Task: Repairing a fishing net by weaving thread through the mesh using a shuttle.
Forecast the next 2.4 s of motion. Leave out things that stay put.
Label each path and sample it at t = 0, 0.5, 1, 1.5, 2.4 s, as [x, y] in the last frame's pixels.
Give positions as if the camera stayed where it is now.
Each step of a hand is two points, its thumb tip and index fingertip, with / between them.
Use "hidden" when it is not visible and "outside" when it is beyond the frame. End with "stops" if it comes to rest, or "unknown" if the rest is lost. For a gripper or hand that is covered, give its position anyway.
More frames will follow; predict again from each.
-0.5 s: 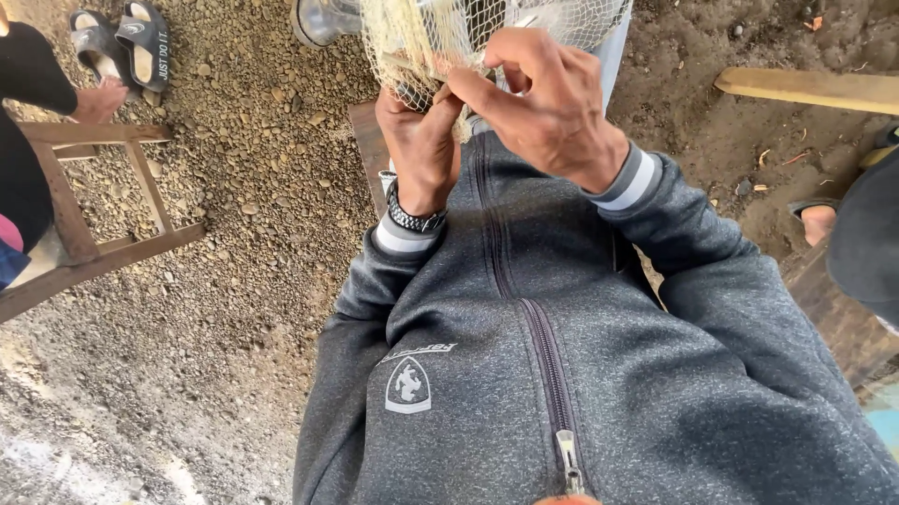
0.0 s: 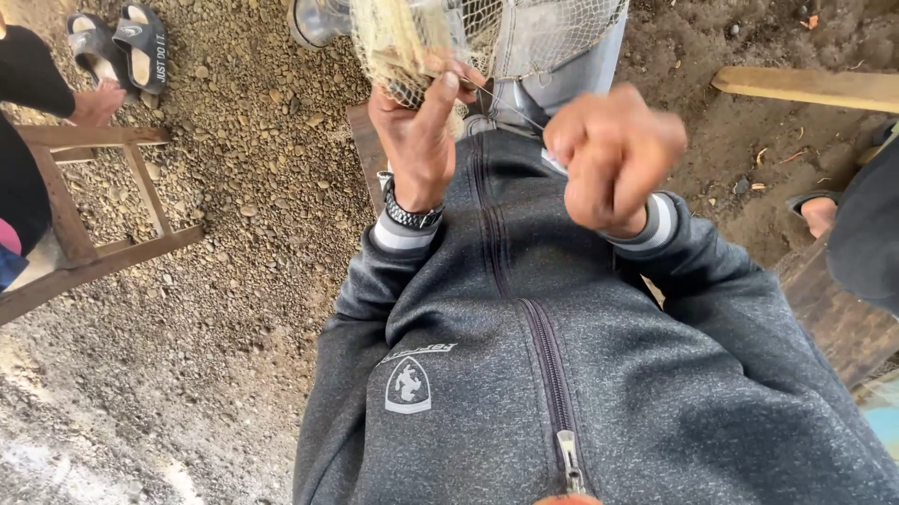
white mesh fishing net: [428, 39] [435, 55] [430, 57] [426, 60] [402, 51]
thin wooden netting shuttle: hidden [502, 123] [526, 150] [513, 183] [624, 131]
left hand: [450, 75]/[452, 73] [452, 100]/[461, 97] [443, 108]/[440, 111] [454, 110]/[454, 118] [413, 84]/[392, 74]
right hand: [577, 144]/[597, 178] [508, 138]/[480, 131] [516, 163]/[484, 165] [515, 192]/[485, 190] [606, 109]/[590, 97]

